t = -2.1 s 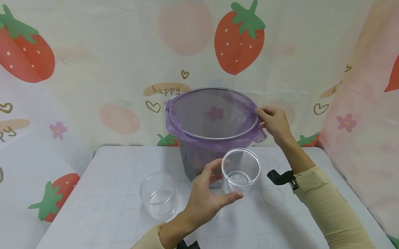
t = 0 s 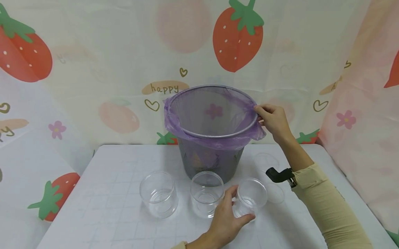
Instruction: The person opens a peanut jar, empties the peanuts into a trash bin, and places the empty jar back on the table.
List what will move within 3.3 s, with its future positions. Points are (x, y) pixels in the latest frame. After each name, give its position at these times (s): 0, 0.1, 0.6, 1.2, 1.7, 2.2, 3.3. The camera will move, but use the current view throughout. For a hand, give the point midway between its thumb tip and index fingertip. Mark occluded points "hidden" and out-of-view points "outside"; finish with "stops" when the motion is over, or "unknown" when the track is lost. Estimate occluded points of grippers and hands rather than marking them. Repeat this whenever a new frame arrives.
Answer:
left hand: (242, 194) (242, 195) (238, 192) (237, 191) (238, 190) (238, 190) (242, 183)
right hand: (247, 110) (248, 110) (247, 110) (247, 110) (247, 110) (247, 110) (256, 118)

